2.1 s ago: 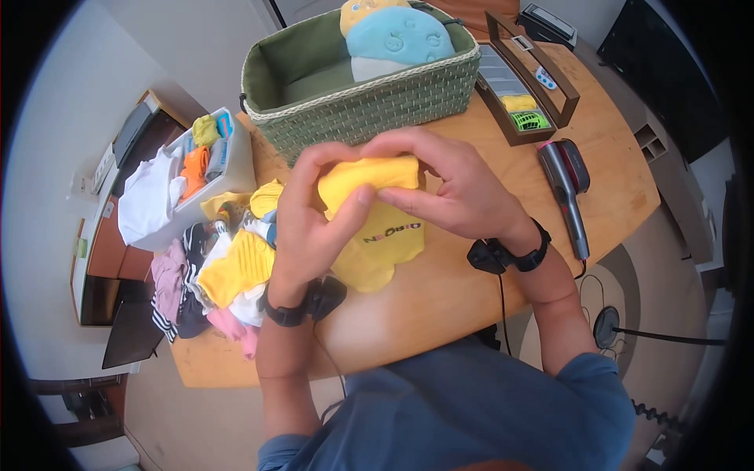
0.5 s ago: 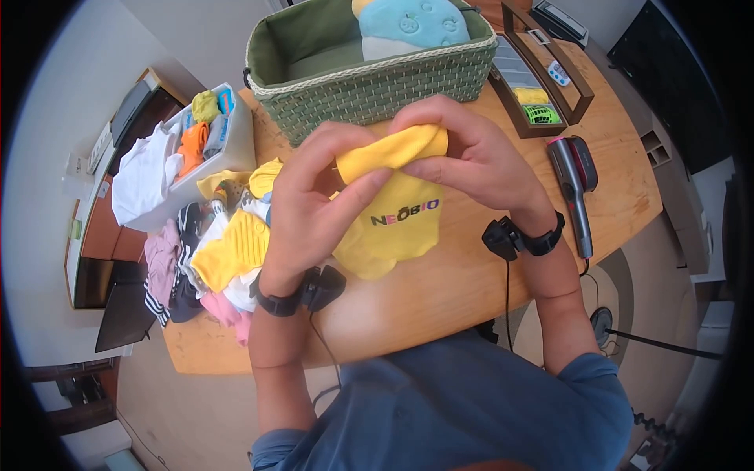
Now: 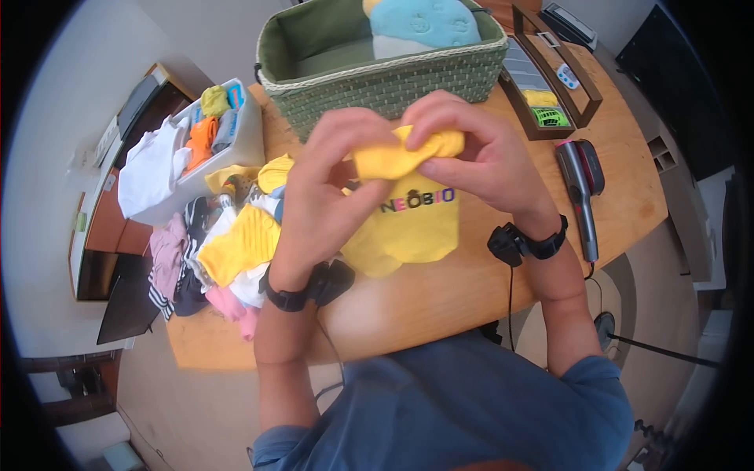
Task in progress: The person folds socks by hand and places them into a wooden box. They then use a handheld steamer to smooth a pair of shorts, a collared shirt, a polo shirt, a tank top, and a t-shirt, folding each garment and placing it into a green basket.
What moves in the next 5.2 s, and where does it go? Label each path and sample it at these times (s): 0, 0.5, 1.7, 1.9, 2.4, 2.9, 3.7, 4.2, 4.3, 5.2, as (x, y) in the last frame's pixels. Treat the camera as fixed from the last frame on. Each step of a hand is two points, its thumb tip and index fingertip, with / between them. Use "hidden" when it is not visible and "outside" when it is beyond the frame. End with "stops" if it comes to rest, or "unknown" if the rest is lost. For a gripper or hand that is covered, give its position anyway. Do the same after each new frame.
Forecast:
pair of yellow logo socks: (415, 191) (391, 201) (379, 175) (382, 159) (364, 159) (506, 125) (521, 78) (520, 83) (529, 85) (529, 85)
pale yellow sock with orange grip sole: (370, 256) (370, 256) (370, 256) (370, 256) (370, 256) (370, 256) (370, 256) (370, 256) (370, 256) (363, 239)
yellow ribbed logo sock: (240, 244) (240, 244) (240, 244) (240, 244) (240, 244) (240, 244) (240, 244) (240, 244) (240, 244) (257, 246)
left hand: (393, 175)/(394, 137) (399, 163)/(390, 121) (398, 162)/(382, 118) (395, 159)/(383, 121) (393, 165)/(371, 113) (437, 195)/(433, 151) (439, 198)/(438, 178) (437, 201)/(438, 182) (438, 203)/(439, 184) (242, 220)/(255, 207)
right hand: (426, 166)/(410, 146) (418, 166)/(400, 119) (413, 162)/(396, 115) (413, 156)/(400, 116) (412, 176)/(407, 135) (526, 131)/(506, 108) (534, 76)/(528, 63) (536, 79)/(525, 71) (526, 74)/(518, 66) (376, 202)/(366, 189)

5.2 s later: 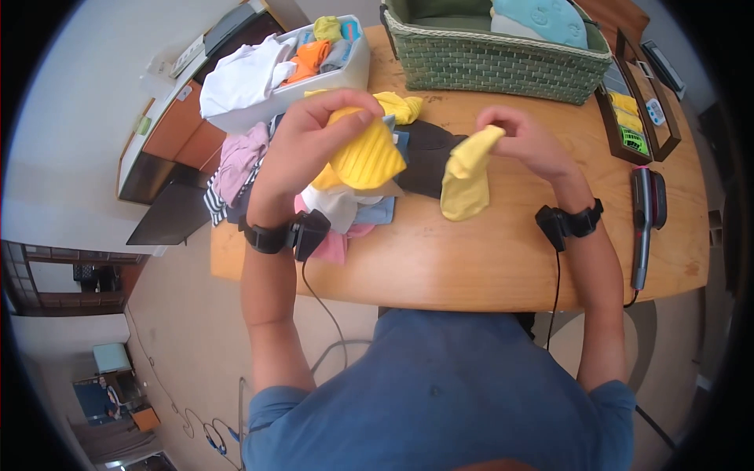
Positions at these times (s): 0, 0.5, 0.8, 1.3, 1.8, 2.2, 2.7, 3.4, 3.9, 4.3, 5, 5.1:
pale yellow sock with orange grip sole: (468, 177) (578, 174) (551, 174) (576, 145) (566, 148) (565, 139) (535, 164) stops
yellow ribbed logo sock: (363, 153) (495, 127) (509, 79) (511, 138) (511, 146) (507, 145) (493, 146) (552, 153) (570, 108) (542, 104) (520, 133) (539, 127)
yellow ribbed logo sock: (398, 107) (398, 107) (398, 107) (398, 107) (398, 107) (392, 100) (479, 78) (556, 84) (462, 74) (499, 147) (473, 144) (477, 135)
left hand: (362, 120)/(376, 114) (486, 104)/(485, 74) (488, 39)/(486, 50) (478, 140)/(465, 160) (394, 116)/(391, 107) (376, 95)/(373, 89) (437, 48)/(453, 39) (513, 122)/(515, 88) (438, 34)/(446, 26) (501, 92)/(506, 91) (498, 101)/(505, 83) (493, 101)/(499, 74)
right hand: (483, 150)/(477, 136) (587, 132)/(573, 135) (558, 154)/(561, 140) (574, 143)/(571, 135) (582, 130)/(574, 132) (576, 132)/(566, 123) (513, 108)/(506, 82) (597, 72)/(575, 76) (591, 92)/(589, 62) (543, 118)/(546, 73) (534, 116)/(528, 86) (560, 106)/(560, 80)

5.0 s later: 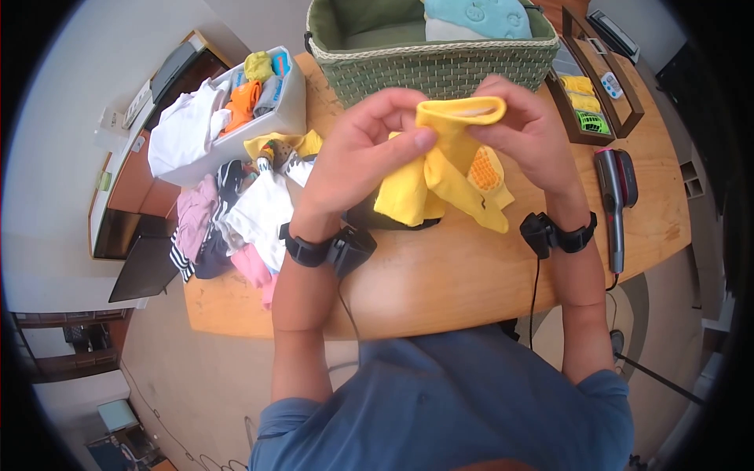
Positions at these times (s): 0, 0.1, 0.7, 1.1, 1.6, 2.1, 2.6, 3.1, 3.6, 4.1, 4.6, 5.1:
pale yellow sock with orange grip sole: (488, 174) (488, 174) (488, 174) (488, 174) (488, 174) (488, 174) (488, 174) (488, 174) (488, 174) (486, 161) (503, 120) (491, 167)
pale yellow sock with orange grip sole: (269, 144) (269, 144) (269, 144) (276, 140) (287, 136) (380, 98) (428, 148) (436, 150) (451, 141) (440, 187) (446, 160) (419, 81)
yellow ribbed logo sock: (459, 159) (479, 152) (437, 196) (472, 201) (528, 204) (617, 179) (523, 155) (592, 149) (582, 140) (537, 142) (582, 177) (582, 177)
yellow ribbed logo sock: (404, 188) (407, 178) (405, 158) (437, 159) (499, 152) (584, 216) (488, 99) (555, 193) (552, 127) (511, 116) hidden hidden
left hand: (426, 135)/(433, 109) (420, 136)/(425, 100) (426, 143)/(428, 109) (279, 129)/(288, 114) (282, 126)/(280, 120) (317, 99)/(340, 84) (407, 108)/(423, 109) (428, 109)/(431, 111) (465, 151)/(459, 130) (475, 158)/(466, 151) (443, 110)/(453, 121) (372, 67)/(377, 47)
right hand: (473, 136)/(463, 102) (500, 123)/(497, 93) (458, 180)/(451, 164) (495, 171)/(483, 144) (564, 172)/(545, 139) (650, 100)/(635, 104) (562, 82)/(522, 55) (623, 94)/(603, 72) (588, 78)/(563, 69) (519, 106)/(516, 101) (515, 89)/(500, 69) (495, 140)/(475, 124)

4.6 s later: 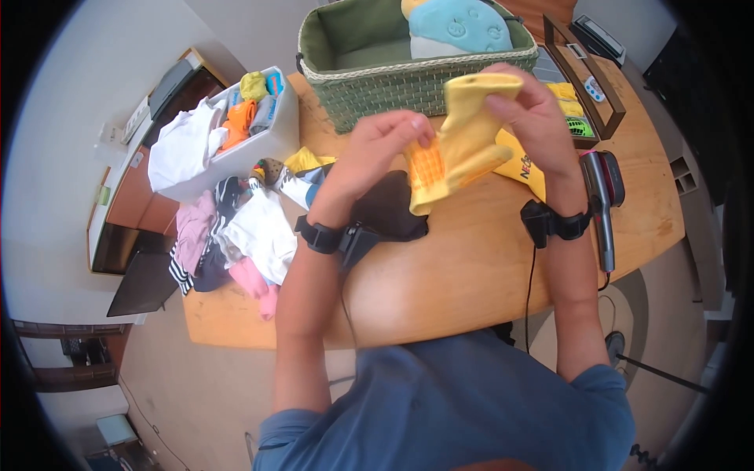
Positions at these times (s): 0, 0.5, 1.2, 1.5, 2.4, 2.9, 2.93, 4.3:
pale yellow sock with orange grip sole: (474, 130) (464, 173) (447, 191) (464, 128) (446, 158) (442, 156) (442, 158) (451, 151)
pale yellow sock with orange grip sole: (426, 171) (396, 98) (390, 141) (432, 153) (425, 108) (428, 97) (429, 98) (447, 126)
left hand: (422, 124)/(433, 134) (356, 88)/(360, 68) (363, 122)/(356, 88) (416, 127)/(426, 115) (412, 118)/(428, 101) (424, 131)/(426, 106) (424, 130)/(426, 106) (431, 142)/(425, 112)
right hand: (486, 99)/(473, 82) (469, 149)/(451, 135) (447, 170)/(430, 155) (483, 131)/(467, 114) (476, 113)/(448, 97) (452, 112)/(447, 87) (452, 116)/(445, 90) (449, 137)/(439, 105)

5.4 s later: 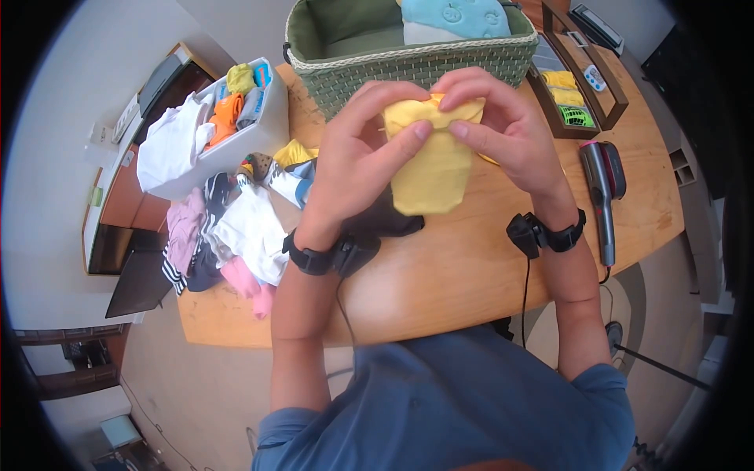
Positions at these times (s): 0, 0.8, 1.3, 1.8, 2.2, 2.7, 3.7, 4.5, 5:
pale yellow sock with orange grip sole: (432, 153) (435, 144) (429, 122) (444, 126) (563, 81) (541, 60) (552, 65) stops
pale yellow sock with orange grip sole: (432, 124) (437, 112) (429, 109) (444, 126) (563, 81) (541, 60) (552, 65) stops
yellow ribbed logo sock: (560, 172) (560, 172) (560, 172) (560, 172) (560, 172) (560, 172) (560, 172) (450, 175) (445, 164)
yellow ribbed logo sock: hidden hidden hidden hidden hidden hidden hidden (415, 105) (417, 84)
left hand: (426, 131)/(426, 98) (431, 134)/(425, 103) (430, 123)/(417, 88) (442, 145)/(428, 92) (460, 164)/(456, 135) (461, 167)/(458, 146) (461, 172)/(460, 152) (408, 119)/(413, 109) (386, 95)/(401, 89)
right hand: (456, 125)/(441, 101) (448, 129)/(434, 91) (450, 126)/(434, 87) (455, 150)/(441, 110) (573, 91)/(565, 73) (547, 59)/(541, 54) (531, 116)/(529, 101) (452, 149)/(432, 93) (453, 132)/(444, 105)

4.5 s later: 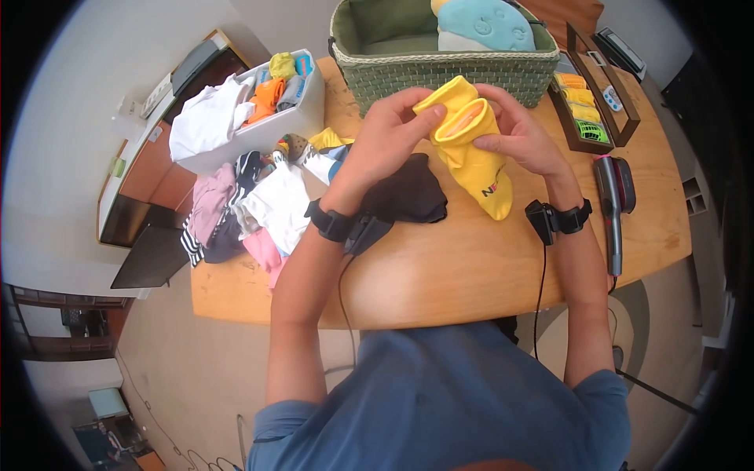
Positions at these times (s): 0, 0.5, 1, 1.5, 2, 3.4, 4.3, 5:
yellow ribbed logo sock: (475, 159) (468, 149) (477, 144) (467, 152) (460, 169) (460, 150) (456, 152) (450, 130)
yellow ribbed logo sock: (448, 100) (452, 80) (469, 68) (473, 100) (468, 111) (464, 114) (463, 117) (456, 113)
left hand: (441, 111)/(445, 104) (425, 87)/(438, 84) (453, 102)/(458, 86) (455, 114)/(461, 90) (446, 123)/(463, 112) (453, 132)/(453, 108) (456, 138)/(453, 110) (450, 122)/(445, 100)
right hand: (477, 141)/(462, 92) (479, 123)/(473, 99) (483, 103)/(479, 84) (487, 113)/(483, 91) (486, 124)/(476, 111) (475, 120)/(471, 96) (482, 129)/(469, 116) (469, 124)/(462, 99)

